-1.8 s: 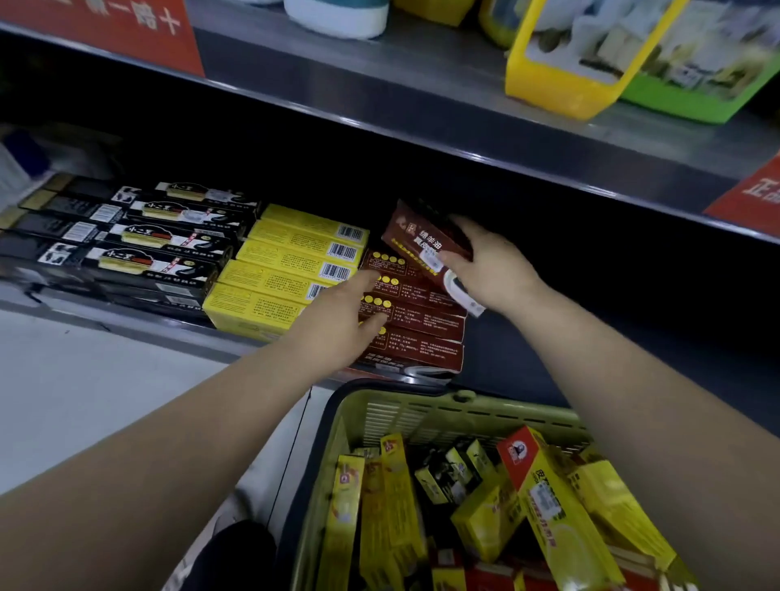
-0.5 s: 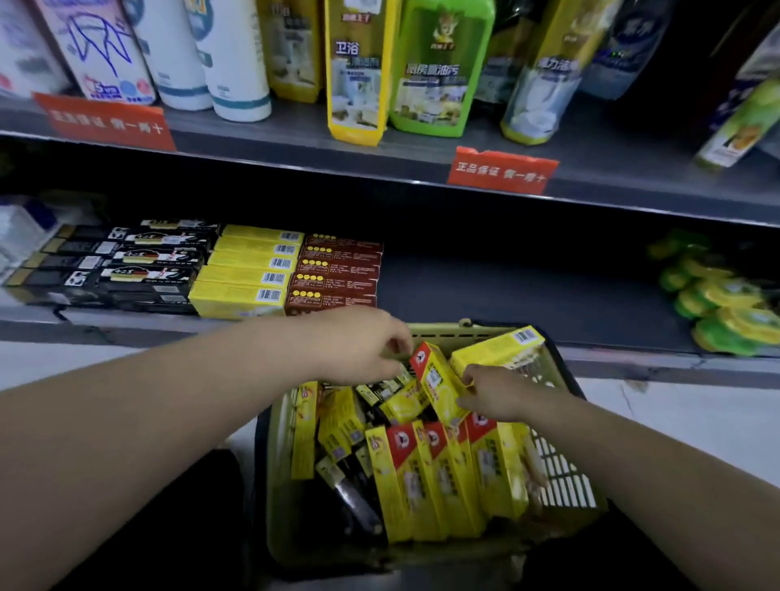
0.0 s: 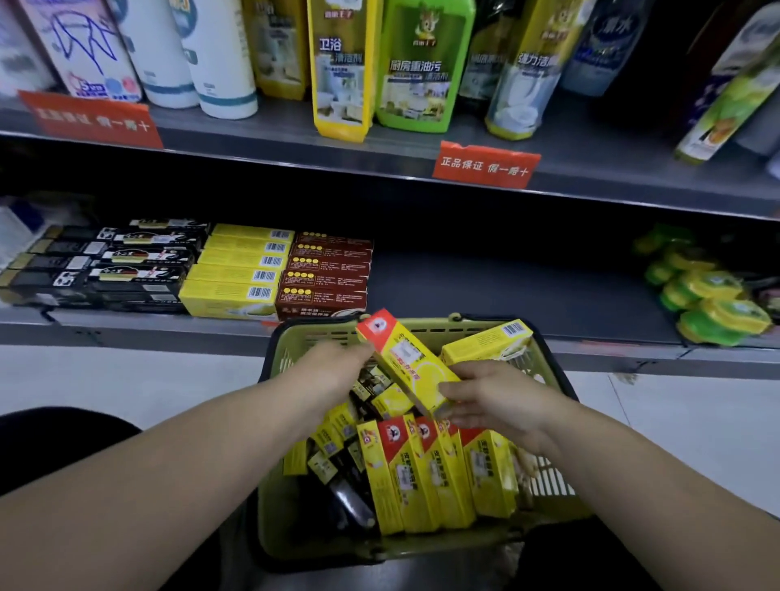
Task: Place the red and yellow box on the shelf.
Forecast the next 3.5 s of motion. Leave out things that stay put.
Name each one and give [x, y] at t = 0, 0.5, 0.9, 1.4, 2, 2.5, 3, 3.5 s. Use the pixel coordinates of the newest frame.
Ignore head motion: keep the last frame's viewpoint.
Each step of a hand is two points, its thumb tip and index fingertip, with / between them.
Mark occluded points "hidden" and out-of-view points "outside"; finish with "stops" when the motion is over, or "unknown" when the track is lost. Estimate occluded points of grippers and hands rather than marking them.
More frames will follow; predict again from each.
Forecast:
red and yellow box: [408, 361] [360, 373] [379, 380] [383, 384] [365, 395] [357, 402] hidden hidden
red and yellow box: [486, 469] [486, 469] [480, 458] [444, 374] [400, 392] [395, 398] [383, 379] [374, 376]
red and yellow box: hidden hidden hidden [487, 441] [487, 441] [485, 425] [430, 356] [417, 355]
left hand: [374, 341]/[365, 352] [372, 358]/[370, 357] [382, 354]/[385, 361] [379, 329]/[400, 355] [415, 350]/[410, 372] [407, 348]/[395, 372] [383, 323]/[404, 363] [398, 337]/[393, 358]
right hand: [432, 389]/[434, 372] [492, 427]/[505, 425] [466, 450]/[497, 405] [444, 328]/[421, 341] [464, 344]/[460, 370] [480, 418]/[496, 405] [446, 370]/[426, 343] [420, 360]/[428, 321]

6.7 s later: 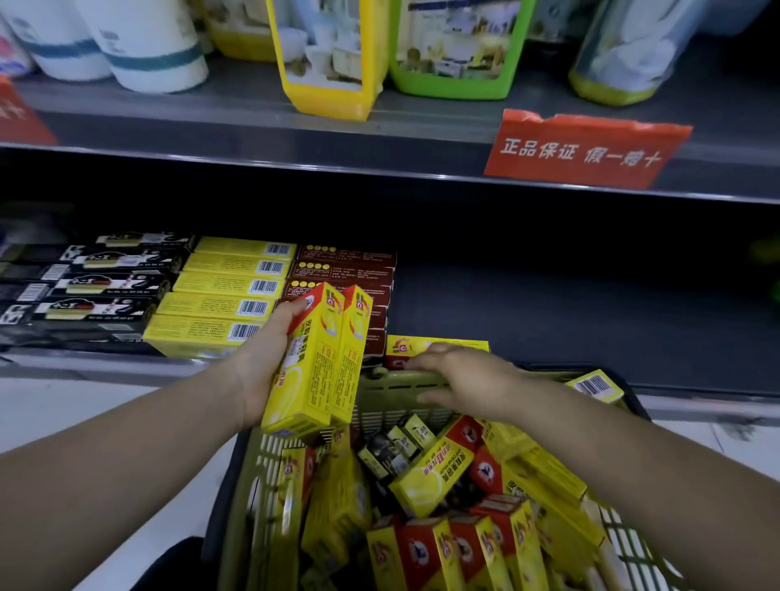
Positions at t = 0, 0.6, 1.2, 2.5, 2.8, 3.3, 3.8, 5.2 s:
red and yellow box: [349, 353] [382, 334] [432, 319] [432, 329] stops
red and yellow box: [305, 359] [340, 357] [333, 335] [426, 311] [438, 313] stops
yellow box with barcode: [573, 397] [573, 397] [573, 397] [573, 397] [573, 397] [543, 420] [480, 470] [322, 328]
left hand: [315, 295]/[331, 327] [326, 305]/[361, 328] [309, 297]/[332, 315] [368, 361]/[365, 329] [396, 374]/[384, 331] [467, 443]/[474, 413] [465, 412]/[464, 409] [287, 329]/[298, 294]
right hand: [419, 393]/[401, 360] [369, 317]/[368, 330] [446, 323]/[436, 297] [439, 316]/[436, 296] [443, 325]/[442, 288] [549, 440]/[526, 386] [480, 436]/[489, 439] [332, 394]/[338, 300]

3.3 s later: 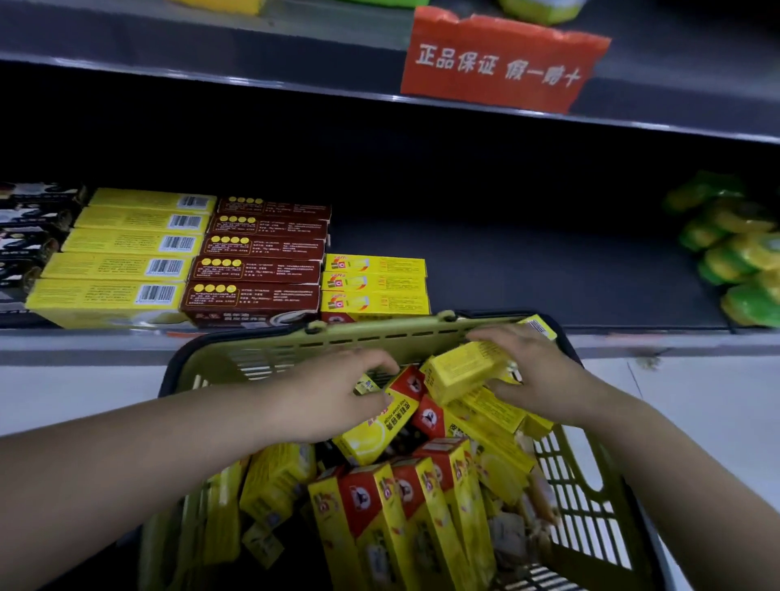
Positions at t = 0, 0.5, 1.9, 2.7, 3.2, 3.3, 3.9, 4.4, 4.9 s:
yellow box with barcode: [478, 363] [414, 413] [239, 279] [133, 247] [147, 258] [143, 249] [169, 188] [161, 186] [179, 183]
left hand: [399, 389]/[408, 359] [394, 356]/[398, 356] [190, 279]/[210, 245] [82, 278]/[51, 235] [63, 268]/[81, 254] [57, 267]/[71, 245] [96, 265]/[82, 221] [140, 294]/[135, 249] [158, 280]/[167, 249]
right hand: [483, 381]/[461, 331] [411, 380]/[422, 382] [250, 348]/[252, 247] [105, 270]/[114, 222] [152, 297]/[126, 238] [134, 283]/[111, 204] [124, 173]/[145, 142] [165, 189]/[159, 163] [209, 272]/[195, 219]

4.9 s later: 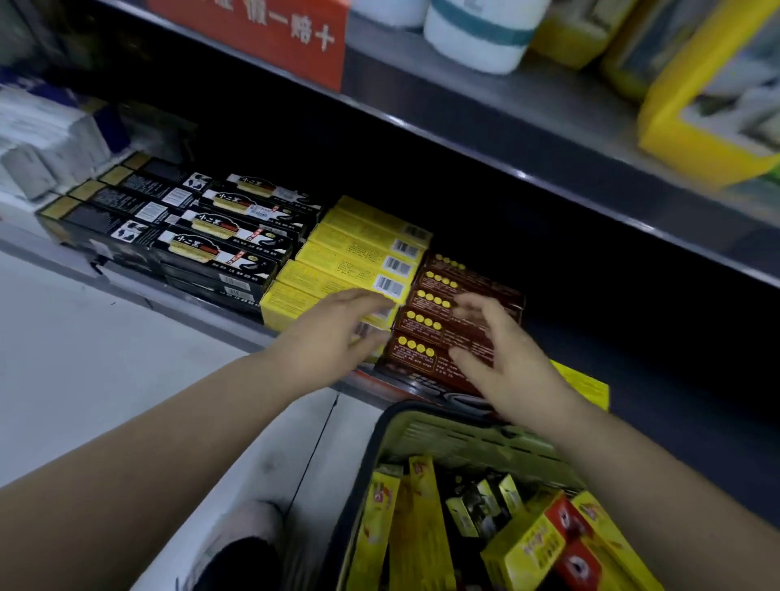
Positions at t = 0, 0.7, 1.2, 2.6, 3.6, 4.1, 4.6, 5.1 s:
red and yellow box: hidden outside outside [637, 540] [651, 575] [667, 575] [664, 515] [505, 354]
red and yellow box: [533, 542] [533, 542] [533, 542] [533, 542] [636, 584] outside [688, 518] [550, 338]
green shopping basket: [500, 518] [500, 518] [500, 518] outside outside stops
left hand: [391, 332]/[399, 300] outside/[588, 574] outside [570, 486]/[561, 444] [662, 558]/[643, 533] [663, 553]/[659, 540] [648, 474]/[645, 481] [505, 331]/[484, 332]
right hand: [446, 345]/[450, 290] outside/[641, 548] outside/[705, 582] [670, 492]/[648, 484] [642, 569]/[714, 576] outside [738, 538]/[710, 504] [574, 350]/[571, 321]

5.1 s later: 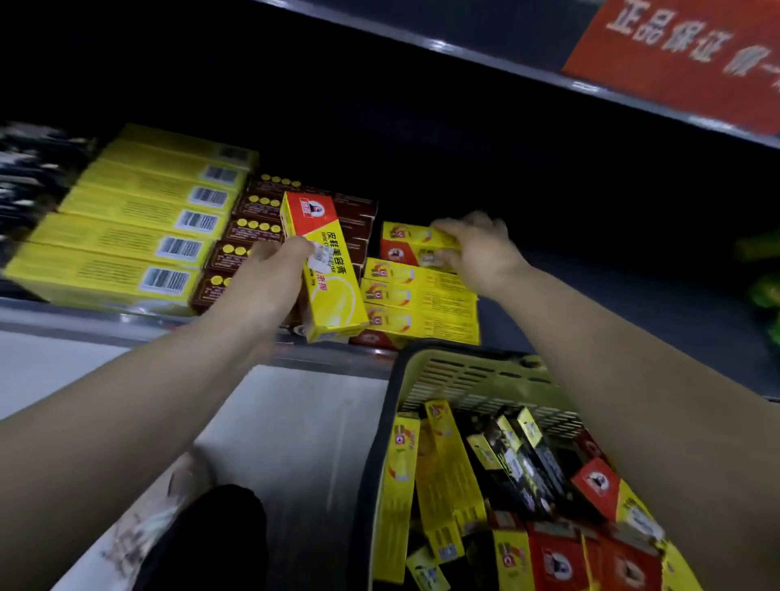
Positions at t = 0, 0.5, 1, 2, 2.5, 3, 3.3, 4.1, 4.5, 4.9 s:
red and yellow box: [324, 264] [350, 264] [449, 222] [418, 236] stops
red and yellow box: [423, 246] [400, 255] [421, 258] stops
red and yellow box: [456, 463] [456, 463] [456, 463] [461, 470] [478, 483] [511, 447] [473, 441] [446, 408] [397, 362] [381, 369]
red and yellow box: [434, 494] [434, 494] [434, 494] [434, 494] [434, 494] [434, 494] [457, 475] [513, 429] [454, 382] [434, 383]
red and yellow box: [396, 497] [396, 497] [396, 497] [396, 497] [396, 497] [396, 497] [396, 497] [396, 497] [392, 506] [483, 453]
left hand: [317, 237]/[313, 248] [338, 252]/[333, 257] [387, 325]/[393, 280] [489, 415]/[514, 415] [480, 413]/[473, 397] [501, 407]/[493, 418] [493, 422]/[493, 406] [510, 407]/[484, 362] [466, 366]/[437, 311] [443, 374]/[427, 333]
right hand: [437, 251]/[434, 221] [410, 252]/[399, 246] [480, 229]/[474, 199] [438, 510]/[459, 428] [492, 504]/[497, 466] [533, 521]/[542, 469] [437, 549]/[463, 448] [488, 533]/[533, 469] [397, 484]/[422, 444] [476, 444]/[463, 417]

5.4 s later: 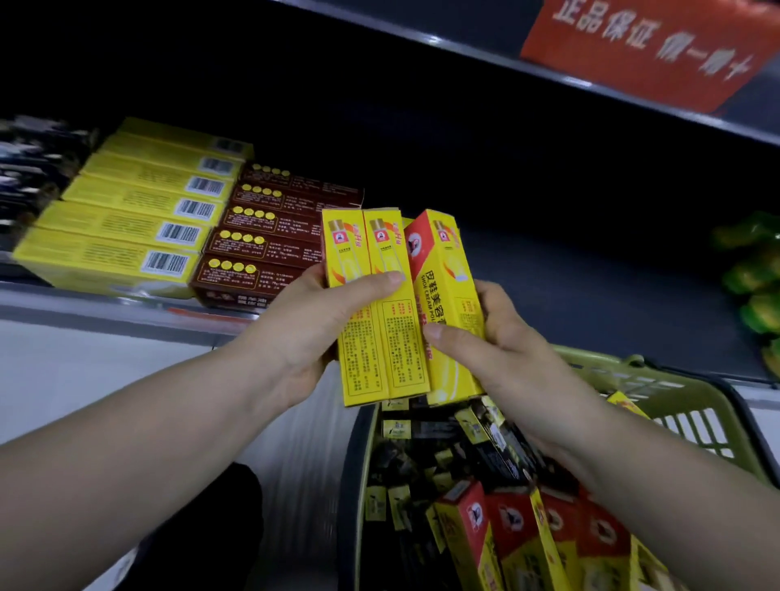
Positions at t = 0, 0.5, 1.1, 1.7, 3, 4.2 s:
red and yellow box: [353, 306] [306, 256] [300, 262] [339, 258] [402, 227] [427, 269]
red and yellow box: [397, 303] [345, 248] [337, 255] [398, 244] [425, 297] [425, 297]
red and yellow box: [446, 306] [404, 200] [405, 209] [425, 216] stops
left hand: [403, 283]/[391, 268] [340, 223]/[332, 226] [336, 231]/[331, 235] [369, 221]/[367, 230] [366, 212]/[362, 233] [441, 324]/[454, 278]
right hand: [424, 327]/[435, 278] [421, 191]/[414, 199] [415, 220]/[408, 198] [408, 273]/[407, 246] [443, 228]/[433, 198] [490, 328]/[498, 259]

